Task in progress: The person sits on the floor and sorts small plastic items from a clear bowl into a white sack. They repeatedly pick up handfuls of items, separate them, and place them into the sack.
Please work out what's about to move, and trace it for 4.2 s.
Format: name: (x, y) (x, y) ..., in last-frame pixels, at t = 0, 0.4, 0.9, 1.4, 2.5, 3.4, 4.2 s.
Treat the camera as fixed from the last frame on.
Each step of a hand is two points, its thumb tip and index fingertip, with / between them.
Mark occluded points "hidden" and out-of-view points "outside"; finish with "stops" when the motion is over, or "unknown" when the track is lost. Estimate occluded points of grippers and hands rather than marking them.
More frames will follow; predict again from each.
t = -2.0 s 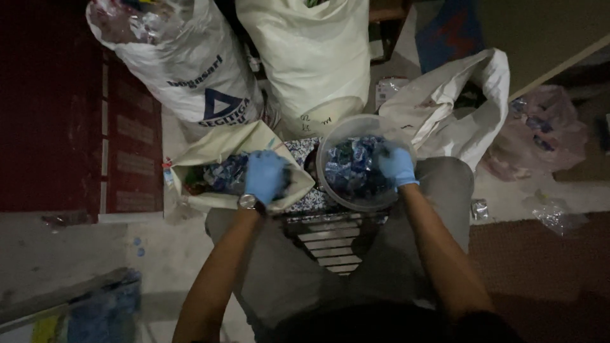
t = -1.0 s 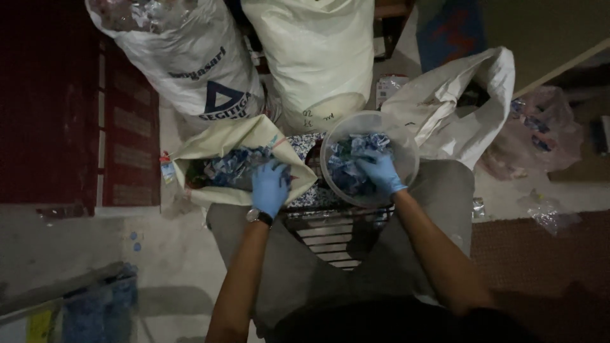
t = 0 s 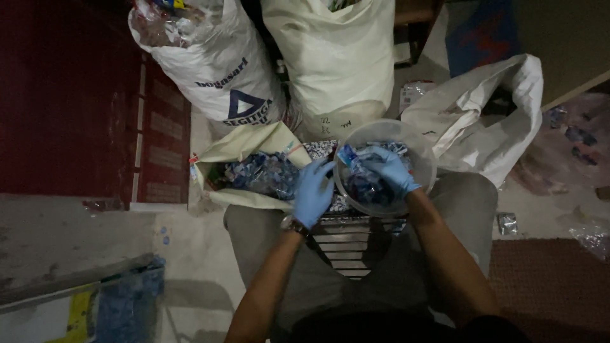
small blue plastic wrapper: (349, 155) (355, 164) (266, 174) hidden hidden hidden hidden
crumpled blue plastic wrapper: hidden hidden (382, 165) (366, 180) (371, 187) (369, 172) (293, 170)
left hand: (333, 178)/(334, 161) (351, 164)/(351, 158) (271, 180)/(267, 167) (359, 195)/(360, 173) (353, 194)/(357, 180) (360, 178)/(357, 161) (307, 180)/(307, 167)
right hand: (362, 164)/(359, 153) (363, 171)/(361, 154) (372, 166)/(374, 156) (375, 190)/(375, 174) (381, 188)/(379, 183) (376, 178)/(379, 171) (380, 178)/(386, 164)

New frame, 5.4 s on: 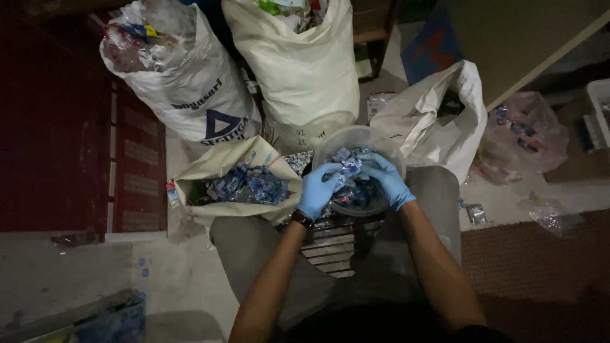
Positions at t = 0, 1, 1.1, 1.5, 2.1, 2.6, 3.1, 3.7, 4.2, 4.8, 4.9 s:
blue and white plastic wrapper: (349, 168) (267, 187) hidden hidden hidden hidden hidden hidden hidden hidden hidden
left hand: (342, 176)/(342, 166) (283, 194)/(285, 184) (283, 196)/(286, 187) (279, 195)/(281, 186) (279, 193)/(282, 186) (279, 194)/(283, 187) (279, 194)/(283, 187) (280, 194)/(283, 189) (281, 195)/(285, 189) (284, 192)/(287, 182) (288, 191)/(291, 181)
right hand: (359, 168)/(359, 156) (370, 159)/(374, 167) (370, 160)/(374, 166) (369, 156)/(371, 158) (367, 158)/(372, 160) (367, 160)/(370, 158) (363, 164)/(365, 161) (361, 164)/(368, 163) (345, 172)/(343, 168) (339, 176)/(339, 169) (345, 180)/(344, 172)

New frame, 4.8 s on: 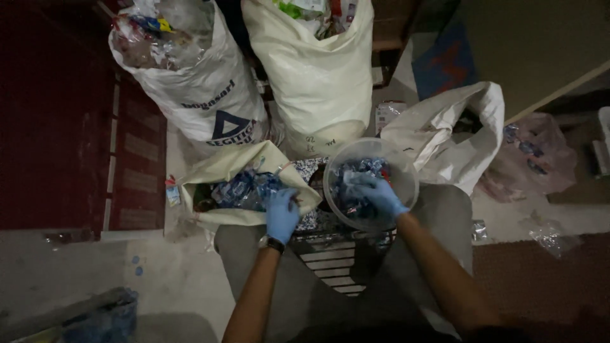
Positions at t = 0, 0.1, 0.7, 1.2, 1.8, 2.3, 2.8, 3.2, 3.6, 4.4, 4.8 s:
long clear and blue plastic label: hidden hidden hidden hidden (360, 183) (364, 186) (373, 180) (383, 178) (404, 169) (419, 179) (415, 181)
left hand: (295, 204)/(299, 194) (299, 204)/(303, 194) (289, 191)/(285, 188) (302, 208)/(300, 190) (312, 210)/(311, 193) (362, 193)/(356, 174) (354, 193)/(354, 191) (354, 191)/(349, 193) (357, 197)/(352, 176) (378, 203)/(372, 175) (374, 203)/(374, 188)
right hand: (352, 191)/(352, 184) (359, 196)/(358, 187) (372, 195)/(375, 189) (353, 213)/(350, 193) (361, 183)/(364, 174) (364, 185)/(366, 176) (386, 171)/(389, 169) (409, 163)/(412, 161) (426, 156)/(428, 157) (438, 161)/(435, 157) (444, 161)/(442, 156)

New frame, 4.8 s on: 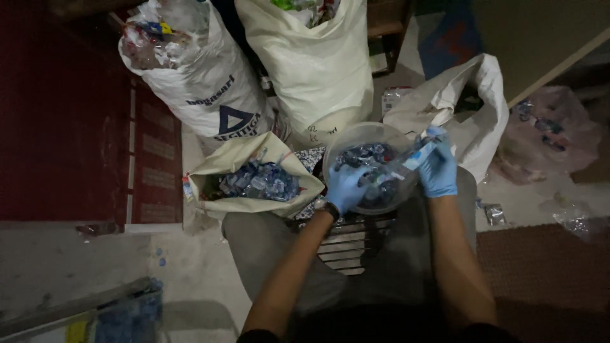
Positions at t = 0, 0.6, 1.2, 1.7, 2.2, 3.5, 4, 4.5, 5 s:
long clear and blue plastic label: (412, 159) (393, 160) (347, 162) (381, 158) (373, 166) (283, 187) (262, 179) stops
left hand: (372, 183)/(371, 169) (380, 183)/(386, 154) (309, 164)/(307, 161) (239, 168)/(238, 166) (292, 147)/(293, 146) (273, 176)/(271, 177) (287, 194)/(290, 176) (328, 207)/(328, 180) (259, 177)/(237, 175)
right hand: (440, 138)/(439, 133) (405, 146)/(406, 142) (383, 161)/(387, 159) (404, 160)/(407, 159) (388, 173)/(390, 161) (379, 167)/(379, 163) (355, 198)/(355, 189) (355, 185)/(344, 178) (382, 166)/(388, 159)

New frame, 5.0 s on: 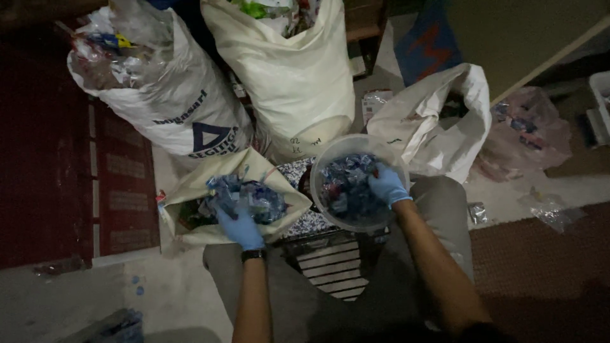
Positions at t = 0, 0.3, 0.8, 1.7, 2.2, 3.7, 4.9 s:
bright green plastic wrapper: hidden (367, 175) (367, 175) (367, 175) hidden (379, 159) (363, 176)
left hand: (241, 198)/(217, 196) (279, 195)/(255, 179) (283, 203)/(272, 182) (296, 203)/(291, 184) (299, 204)/(295, 187) (300, 206)/(298, 191) (302, 207)/(301, 192)
right hand: (368, 174)/(373, 165) (341, 202)/(343, 198) (360, 180)/(366, 169) (330, 202)/(337, 165) (344, 195)/(339, 188) (348, 188)/(356, 168) (358, 181)/(360, 165)

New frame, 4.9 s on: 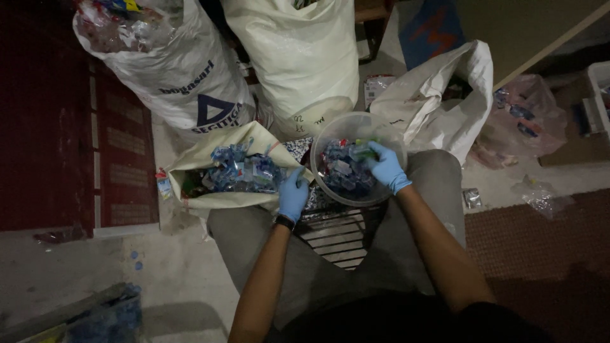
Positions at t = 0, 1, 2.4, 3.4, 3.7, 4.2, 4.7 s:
bright green plastic wrapper: (367, 152) (330, 170) (256, 172) stops
left hand: (305, 183)/(304, 169) (328, 182)/(329, 173) (292, 176)/(290, 157) (302, 182)/(306, 165) (302, 184)/(306, 167) (302, 184)/(306, 167) (308, 182)/(309, 165)
right hand: (361, 159)/(364, 144) (344, 170)/(335, 164) (341, 173)/(345, 165) (341, 184)/(337, 165) (338, 186)/(331, 170) (343, 175)/(339, 160) (334, 168)/(334, 151)

